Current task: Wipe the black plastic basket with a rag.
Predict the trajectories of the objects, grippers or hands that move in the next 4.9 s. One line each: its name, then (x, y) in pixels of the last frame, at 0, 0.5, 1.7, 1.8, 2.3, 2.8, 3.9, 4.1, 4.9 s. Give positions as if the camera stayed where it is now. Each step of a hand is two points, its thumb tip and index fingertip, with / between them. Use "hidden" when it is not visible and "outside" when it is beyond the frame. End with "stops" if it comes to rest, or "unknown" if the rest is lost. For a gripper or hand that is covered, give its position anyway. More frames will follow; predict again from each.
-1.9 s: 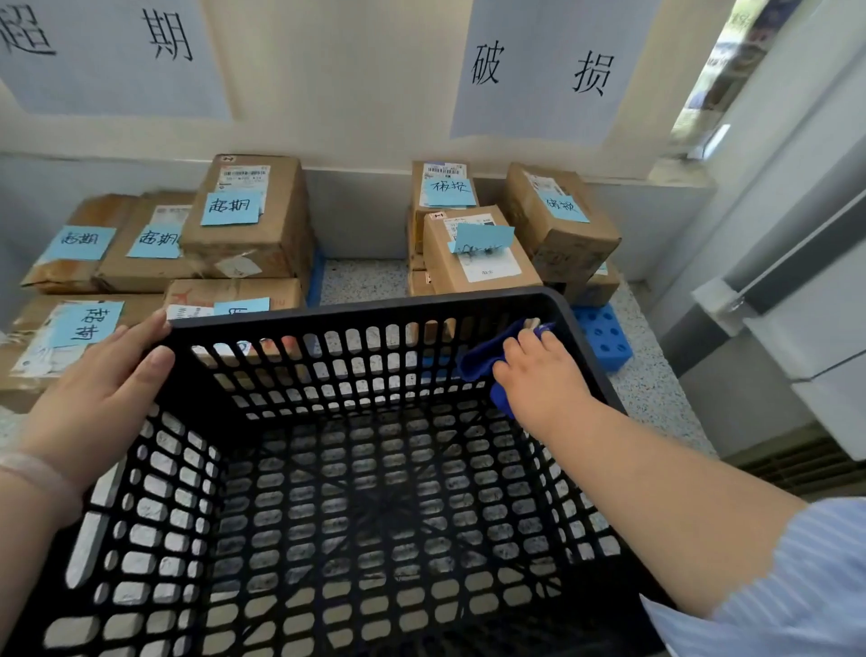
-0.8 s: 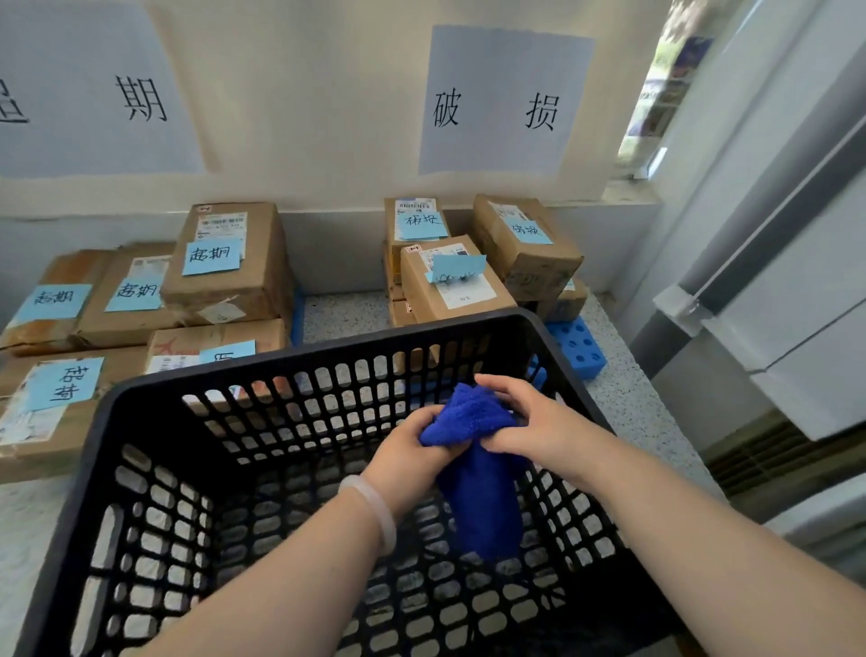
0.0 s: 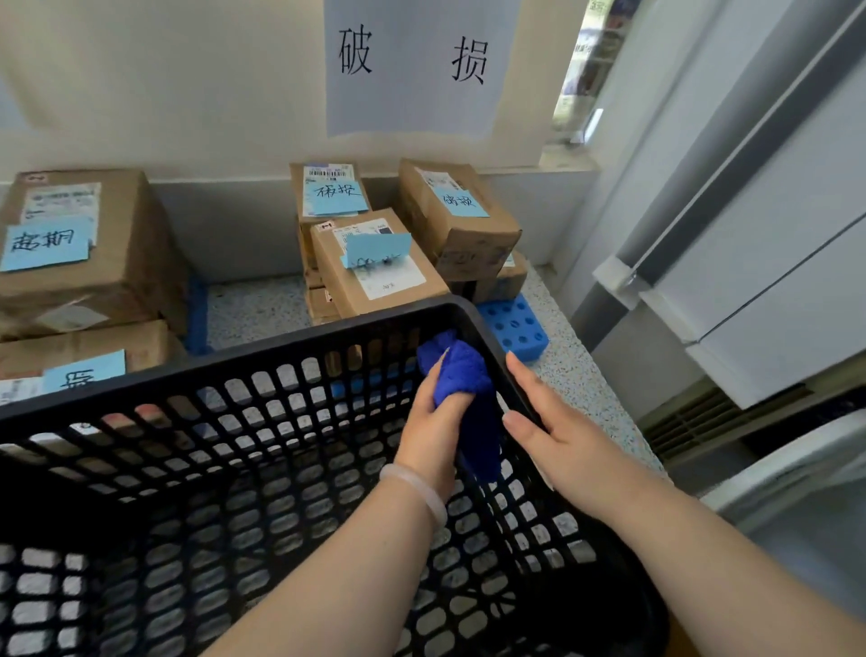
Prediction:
blue rag: (465, 393) (465, 392) (491, 398) (503, 427) (549, 570) (454, 414) (483, 488) (518, 474) (530, 554)
black plastic basket: (304, 508) (304, 500) (280, 512) (283, 514) (283, 523) (300, 512) (301, 513) (294, 526) (294, 525)
left hand: (484, 385)/(468, 354) (489, 403)/(477, 367) (509, 428)/(495, 363) (505, 464)/(516, 396) (524, 605)/(565, 569) (447, 399)/(441, 361) (498, 481)/(491, 450) (533, 477)/(528, 439) (555, 602)/(560, 561)
right hand: (502, 413)/(505, 348) (514, 401)/(505, 351) (547, 371)/(515, 344) (553, 377)/(529, 337) (542, 373)/(525, 342) (542, 376)/(520, 344) (533, 379)/(512, 350) stops

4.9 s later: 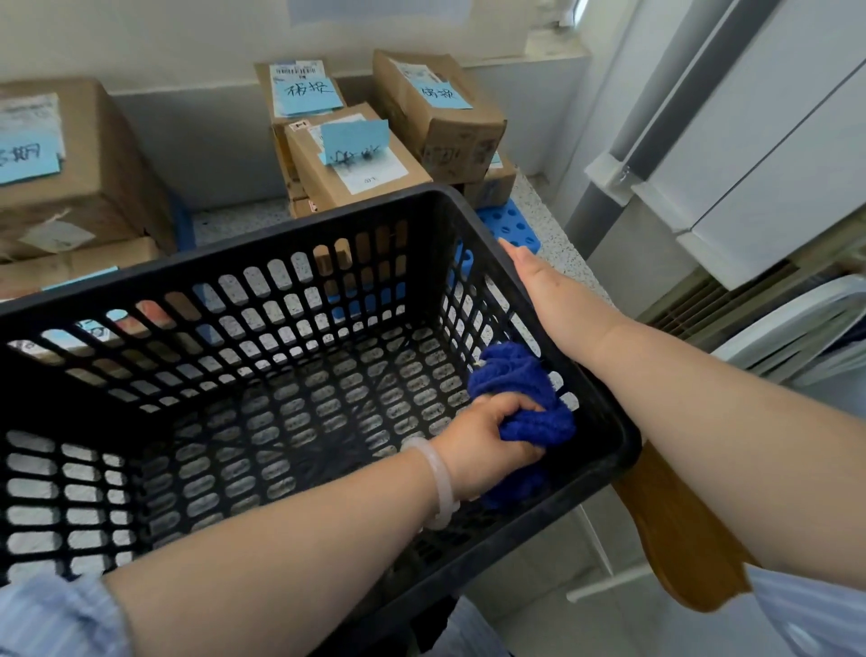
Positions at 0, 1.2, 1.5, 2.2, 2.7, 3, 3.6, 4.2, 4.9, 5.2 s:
blue rag: (521, 413) (555, 432) (574, 424) (399, 527) (479, 479) (445, 494) (439, 504) (192, 654) (252, 543) (210, 577)
black plastic basket: (304, 413) (316, 411) (299, 418) (319, 421) (311, 428) (308, 432) (318, 430) (321, 434) (284, 459) (284, 459)
left hand: (543, 449)/(548, 417) (562, 457)/(576, 430) (550, 462)/(578, 436) (354, 537)/(414, 521) (487, 496)/(508, 461) (375, 522)/(436, 519) (413, 511)/(478, 471) (148, 656)/outside (195, 519)/(199, 445) (57, 588)/(70, 494)
right hand: (519, 243)/(495, 235) (515, 247)/(499, 247) (511, 250)/(500, 249) (515, 247)/(501, 246) (512, 248)/(496, 248) (509, 250)/(496, 253) (507, 251)/(499, 257) (502, 255)/(500, 254) (227, 542)/(209, 458) (149, 601)/(106, 538)

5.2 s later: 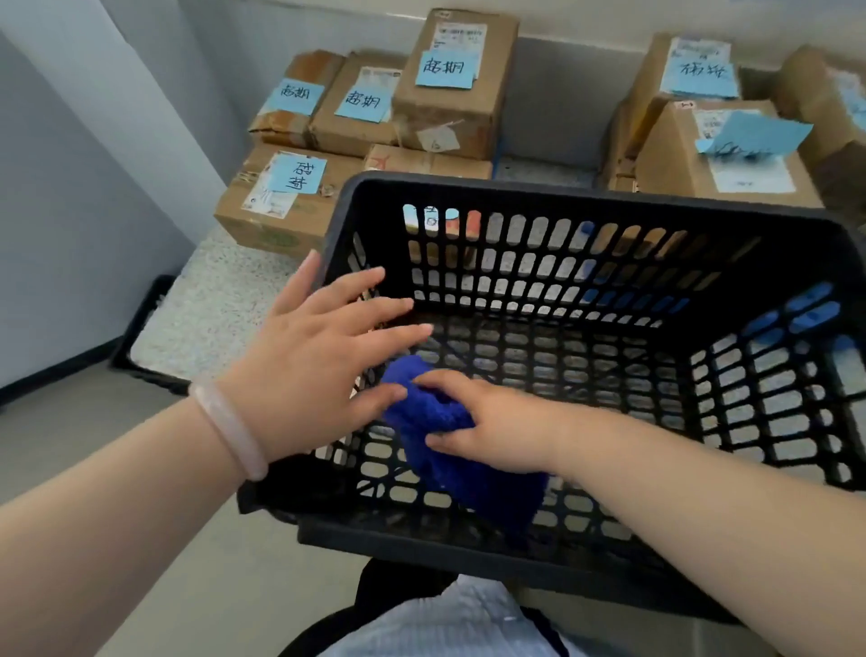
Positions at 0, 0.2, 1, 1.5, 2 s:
blue rag: (460, 447) (350, 476) (469, 497) (407, 324) (400, 361)
black plastic basket: (555, 400) (532, 384) (535, 386) (500, 335) (476, 329)
left hand: (405, 388)/(418, 330) (382, 356)/(394, 298) (372, 340)/(381, 277) (357, 276)/(362, 223) (364, 282)/(359, 221)
right hand: (423, 434)/(407, 373) (371, 506)/(333, 469) (515, 501)/(481, 519) (394, 336)/(404, 294) (384, 384)/(376, 358)

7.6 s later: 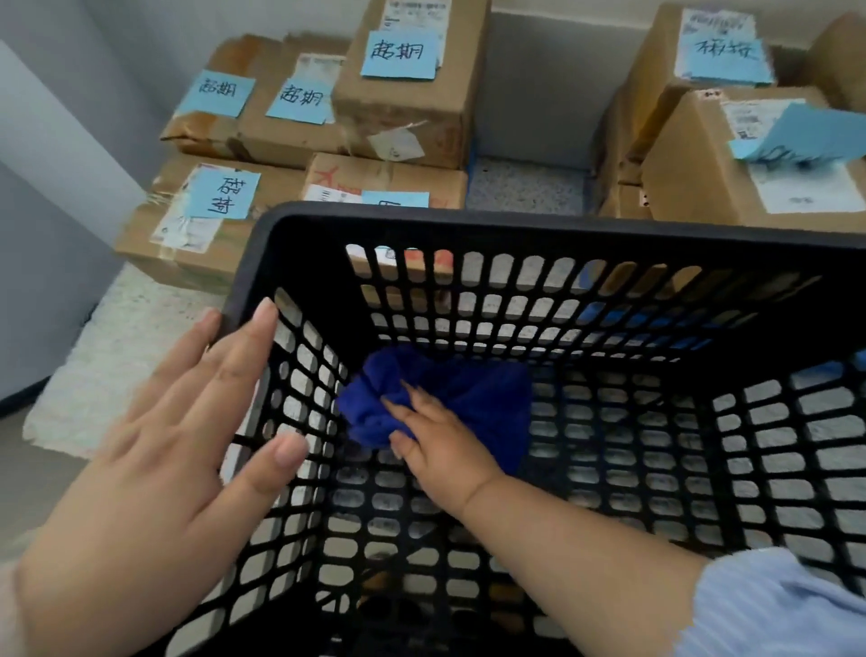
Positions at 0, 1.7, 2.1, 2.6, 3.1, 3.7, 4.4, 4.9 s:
blue rag: (440, 404) (632, 460) (494, 449) (374, 478) (374, 503) (675, 548) outside (334, 650)
black plastic basket: (534, 454) (538, 473) (521, 475) (485, 460) (505, 475) (546, 496) (549, 529) (526, 521)
left hand: (299, 432)/(271, 318) (298, 440)/(281, 318) (282, 440)/(279, 296) (284, 438)/(262, 293) (295, 431)/(278, 300) (303, 426)/(292, 302) (267, 436)/(276, 304) (253, 435)/(269, 303)
right hand: (390, 427)/(383, 388) (592, 510)/(632, 433) (451, 472)/(489, 409) (336, 478)/(352, 443) (385, 524)/(367, 484) (701, 564)/(651, 498) (493, 652)/(483, 656) (289, 618)/(265, 614)

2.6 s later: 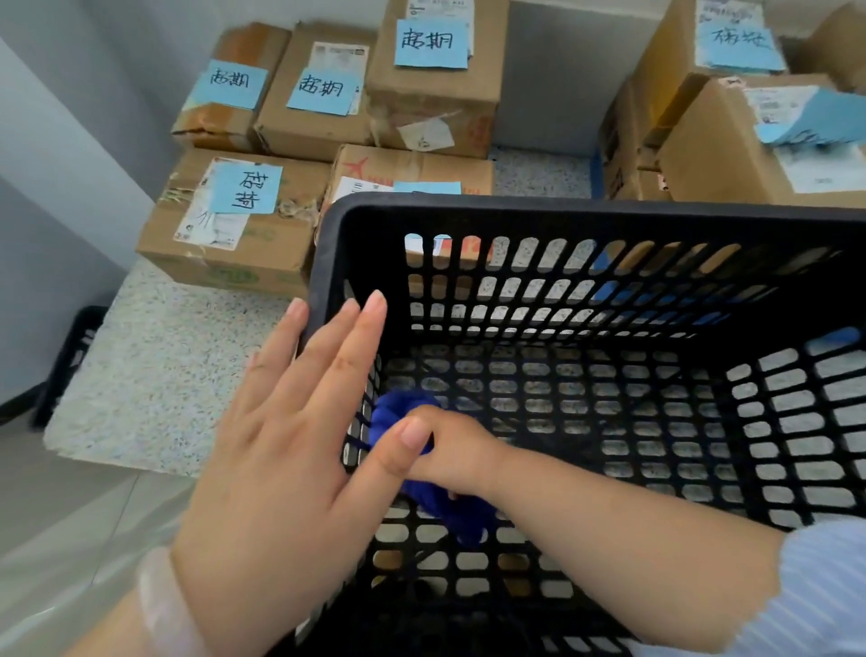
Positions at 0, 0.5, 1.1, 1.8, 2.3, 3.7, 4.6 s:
blue rag: (422, 463) (423, 488) (707, 509) (607, 618) (426, 624) (524, 270) (561, 271)
black plastic basket: (568, 433) (577, 444) (598, 456) (615, 478) (604, 470) (645, 443) (632, 420)
left hand: (423, 418)/(380, 282) (421, 412)/(384, 289) (436, 407)/(402, 290) (415, 416)/(389, 293) (400, 416)/(382, 292) (383, 393)/(322, 274) (389, 426)/(330, 275)
right hand: (388, 466)/(396, 432) (436, 507)/(414, 470) (734, 521)/(679, 465) (563, 614)/(551, 620) (382, 597)/(354, 597) (582, 230)/(582, 163) (574, 235)/(564, 156)

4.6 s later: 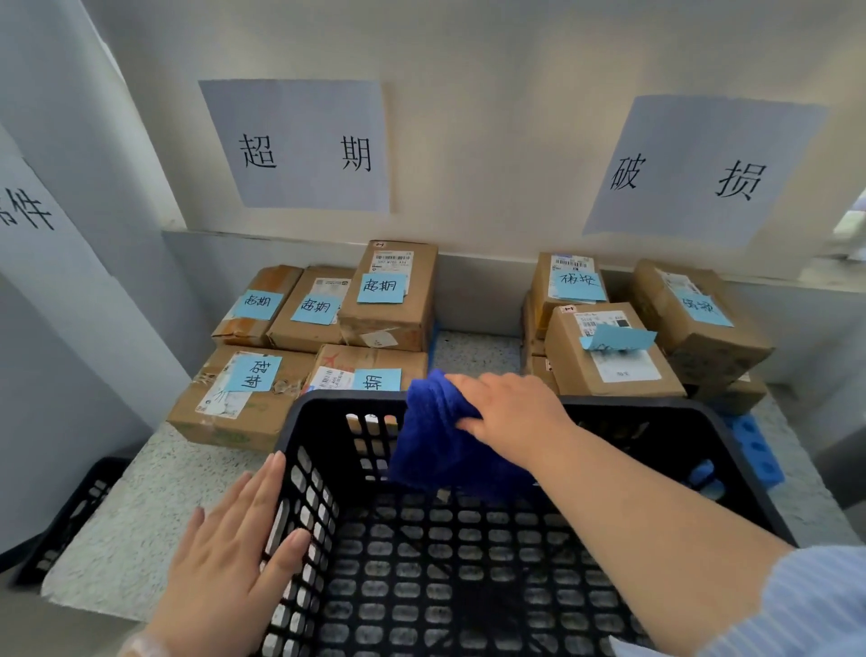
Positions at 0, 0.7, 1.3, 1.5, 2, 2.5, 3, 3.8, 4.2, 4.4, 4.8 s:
blue rag: (447, 438) (584, 444) (572, 522) (551, 563) (468, 537) (339, 527) (300, 406) (251, 586) outside outside outside
black plastic basket: (507, 555) (494, 566) (512, 597) (512, 597) (512, 597) (512, 597) (478, 554) (488, 615) outside outside outside
left hand: (284, 539)/(278, 449) (305, 529)/(283, 446) (564, 468)/(527, 383) (501, 428)/(503, 425) (452, 526)/(399, 390) (346, 485)/(348, 466) (165, 557)/(240, 508) unknown
right hand: (452, 414)/(445, 364) (598, 424)/(581, 378) (545, 405)/(526, 397) (544, 467)/(530, 414) (496, 448)/(489, 421) (334, 557)/(337, 426) (312, 384)/(306, 335) (254, 575)/(214, 544) outside outside outside

